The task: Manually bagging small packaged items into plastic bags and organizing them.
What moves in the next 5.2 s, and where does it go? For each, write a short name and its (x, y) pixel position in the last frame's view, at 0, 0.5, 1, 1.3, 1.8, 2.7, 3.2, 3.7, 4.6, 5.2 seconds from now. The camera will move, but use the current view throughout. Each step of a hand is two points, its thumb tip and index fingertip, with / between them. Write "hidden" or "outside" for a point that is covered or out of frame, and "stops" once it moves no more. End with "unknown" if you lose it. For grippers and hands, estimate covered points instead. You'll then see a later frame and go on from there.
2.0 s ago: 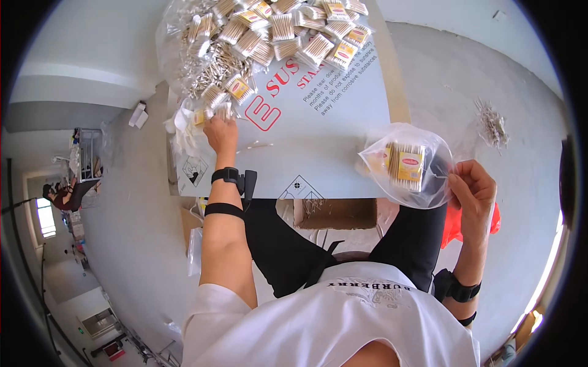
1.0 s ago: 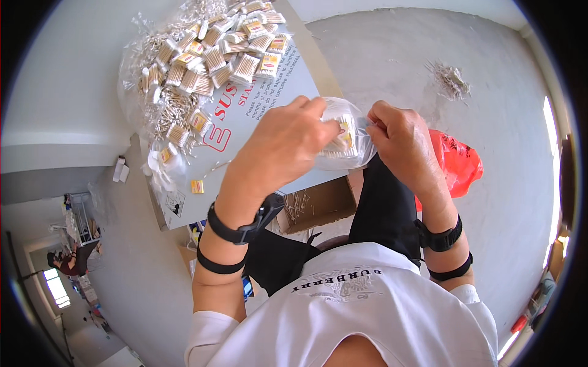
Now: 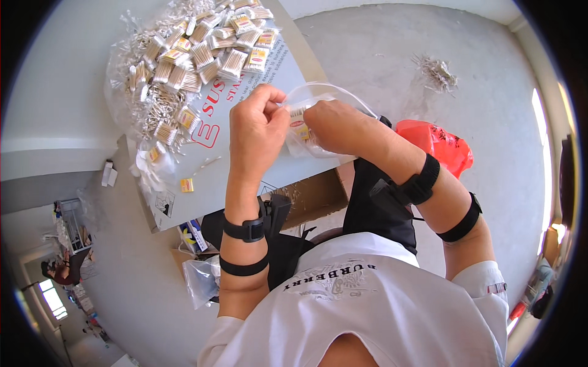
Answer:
clear plastic zip bag: (320, 119) (323, 126) (321, 124) (318, 123) (301, 122) (318, 123) (335, 126) (309, 119) (312, 126) (326, 133)
cotton swab pack with yellow label: (165, 133) (165, 133) (165, 133) (165, 133) (171, 127) (247, 88) (341, 135) (189, 122) (210, 135) (336, 134)
left hand: (288, 111)/(285, 103) (298, 111)/(295, 96) (293, 101)/(293, 99) (298, 91)/(292, 93) (179, 126)/(170, 132) (239, 105)/(243, 78) (331, 122)/(340, 122) (175, 144)/(168, 112) (190, 148)/(184, 122) (328, 129)/(326, 119)
right hand: (316, 135)/(319, 131) (328, 129)/(327, 127) (302, 136)/(310, 133) (316, 131)/(320, 131) (348, 136)/(351, 131) (370, 123)/(385, 109) (361, 118)/(362, 118) (336, 128)/(333, 124) (359, 145)/(370, 142) (363, 125)/(361, 124)

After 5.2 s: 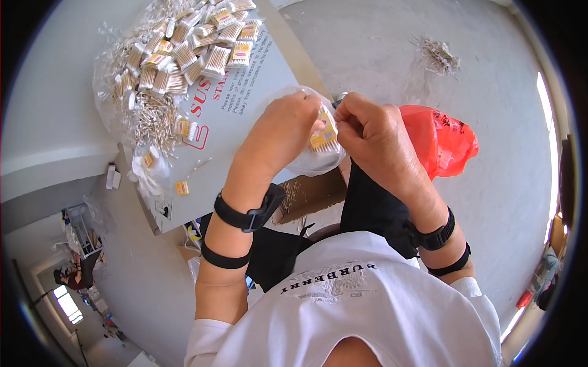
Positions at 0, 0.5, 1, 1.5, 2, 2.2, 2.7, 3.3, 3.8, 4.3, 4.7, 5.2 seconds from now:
clear plastic zip bag: (308, 133) (316, 132) (334, 133) (265, 139) (292, 128) (301, 121) (307, 124) (305, 121) (301, 122) (293, 130) (308, 124) (297, 128)
cotton swab pack with yellow label: (150, 159) (150, 159) (147, 156) (213, 139) (290, 122) (277, 115) (283, 129) (282, 125) (281, 122) (275, 134) stops
left hand: (313, 127)/(310, 116) (180, 138)/(175, 134) (157, 161)/(153, 151) (208, 127)/(202, 89) (263, 131)/(257, 120) (263, 118)/(259, 121) (261, 116)/(261, 117) (261, 114)/(261, 113) (263, 116)/(263, 115) (252, 124)/(242, 112) (309, 138)/(304, 132) (303, 131)/(311, 130)
right hand: (348, 123)/(346, 122) (383, 86)/(381, 100) (387, 83)/(385, 90) (286, 118)/(299, 115) (309, 127)/(317, 123) (300, 132)/(304, 124) (299, 128)/(284, 120) (284, 134)/(286, 117) (285, 135)/(294, 106) (315, 123)/(324, 103) (352, 124)/(358, 117) (323, 121)/(332, 110)

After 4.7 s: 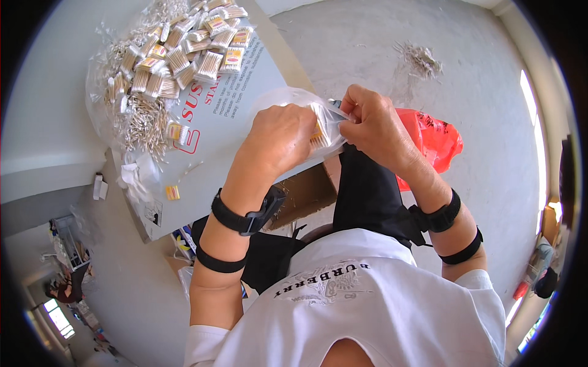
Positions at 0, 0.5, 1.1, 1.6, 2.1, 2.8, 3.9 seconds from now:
clear plastic zip bag: (303, 121) (292, 126) (290, 124) (306, 124) (312, 121) (307, 131) (274, 129)
left hand: (303, 136)/(299, 131) (297, 130)/(305, 129) (269, 163)/(252, 113) (285, 122)/(285, 121) (322, 126)/(293, 90) (305, 118)/(296, 116) (248, 131)/(245, 142)
right hand: (345, 121)/(351, 114) (317, 120)/(325, 110) (346, 141)/(334, 87) (316, 110)/(322, 102) (317, 123)/(305, 95) (316, 126)/(305, 108) (288, 134)/(286, 116)

